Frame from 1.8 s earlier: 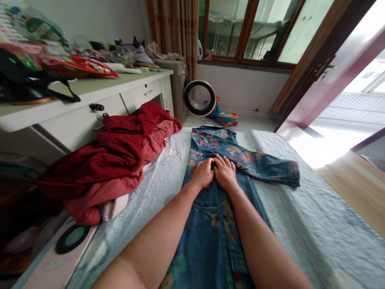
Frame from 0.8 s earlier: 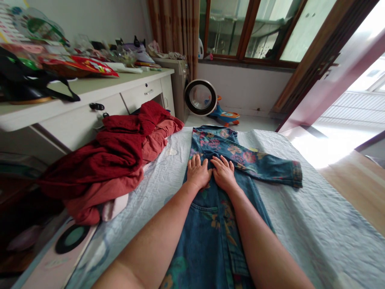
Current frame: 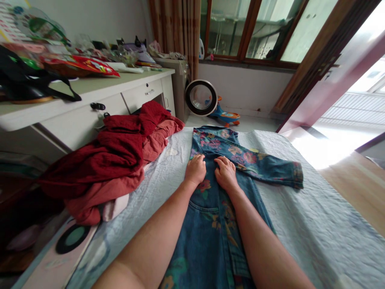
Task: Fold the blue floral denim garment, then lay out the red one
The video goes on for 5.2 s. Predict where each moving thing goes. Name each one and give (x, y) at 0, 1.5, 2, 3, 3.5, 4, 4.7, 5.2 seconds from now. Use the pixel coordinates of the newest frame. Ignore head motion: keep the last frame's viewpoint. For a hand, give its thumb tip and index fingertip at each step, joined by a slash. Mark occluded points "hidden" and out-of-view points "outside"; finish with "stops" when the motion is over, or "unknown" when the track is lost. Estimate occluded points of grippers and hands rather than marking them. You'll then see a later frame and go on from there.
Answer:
left hand: (203, 162)/(205, 157) (209, 168)/(203, 156) (212, 169)/(207, 159) (214, 172)/(209, 160) (212, 170)/(209, 160) (214, 170)/(215, 161) (216, 173)/(217, 161) (213, 170)/(217, 161)

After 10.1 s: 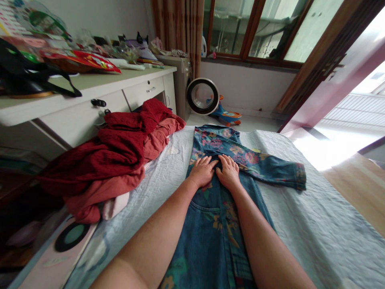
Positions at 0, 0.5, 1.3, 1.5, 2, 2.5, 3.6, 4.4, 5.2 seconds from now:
right hand: (219, 168)/(219, 156) (219, 165)/(219, 156) (220, 167)/(219, 156) (220, 168)/(219, 156) (217, 170)/(218, 157) (219, 168)/(219, 157) (223, 165)/(231, 158) (222, 167)/(234, 160) (213, 167)/(221, 157)

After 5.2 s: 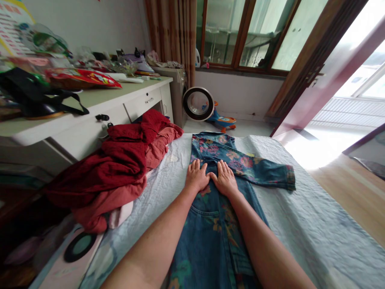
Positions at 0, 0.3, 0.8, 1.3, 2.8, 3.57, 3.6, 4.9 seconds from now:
left hand: (210, 173)/(206, 164) (208, 164)/(211, 159) (215, 167)/(220, 164) (218, 170)/(220, 162) (214, 167)/(216, 163) (212, 163)/(213, 162) stops
right hand: (211, 173)/(218, 162) (213, 173)/(220, 163) (221, 172)/(223, 163) (229, 168)/(224, 165) (224, 166)/(221, 165) (224, 166)/(220, 164) (224, 166)/(220, 165) (231, 167)/(226, 164)

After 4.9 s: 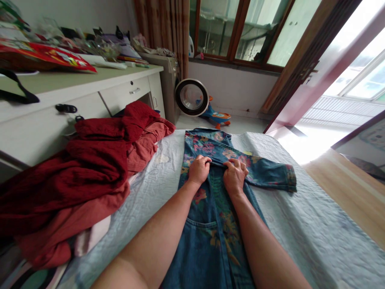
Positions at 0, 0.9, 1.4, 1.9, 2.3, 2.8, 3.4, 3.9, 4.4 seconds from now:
right hand: (229, 168)/(223, 165) (220, 166)/(215, 164) (225, 167)/(221, 164) (218, 166)/(215, 165) (225, 165)/(221, 163) (228, 166)/(225, 164) (231, 170)/(226, 165) (222, 166)/(218, 164) (230, 168)/(225, 164)

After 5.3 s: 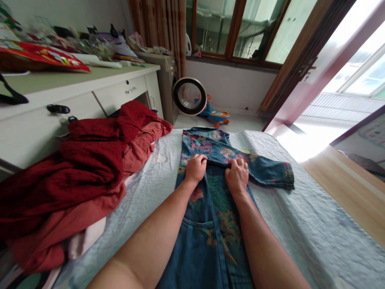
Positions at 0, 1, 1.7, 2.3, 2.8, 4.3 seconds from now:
right hand: (230, 168)/(229, 164) (231, 169)/(227, 165) (231, 168)/(227, 165) (203, 173)/(207, 174) (207, 178)/(208, 181) (233, 171)/(229, 168)

